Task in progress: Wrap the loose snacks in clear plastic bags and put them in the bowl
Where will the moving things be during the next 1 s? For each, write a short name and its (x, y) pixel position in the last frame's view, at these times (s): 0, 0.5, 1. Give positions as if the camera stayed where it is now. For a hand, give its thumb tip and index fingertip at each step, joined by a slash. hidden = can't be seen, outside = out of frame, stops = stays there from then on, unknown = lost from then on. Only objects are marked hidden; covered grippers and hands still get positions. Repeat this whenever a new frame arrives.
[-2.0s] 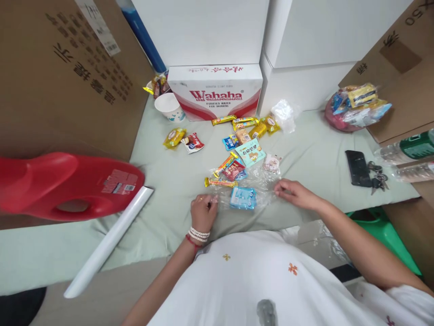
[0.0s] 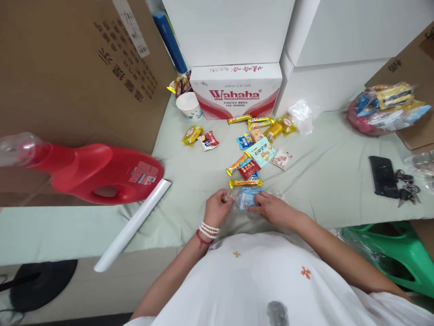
light blue snack packet: (248, 198) (256, 199) (257, 201)
clear plastic bag: (246, 199) (255, 199) (257, 202)
left hand: (236, 197)/(229, 193) (251, 200)/(252, 192) (256, 201)/(250, 194)
right hand: (259, 211)/(246, 211) (268, 202)/(260, 195) (269, 206)/(266, 205)

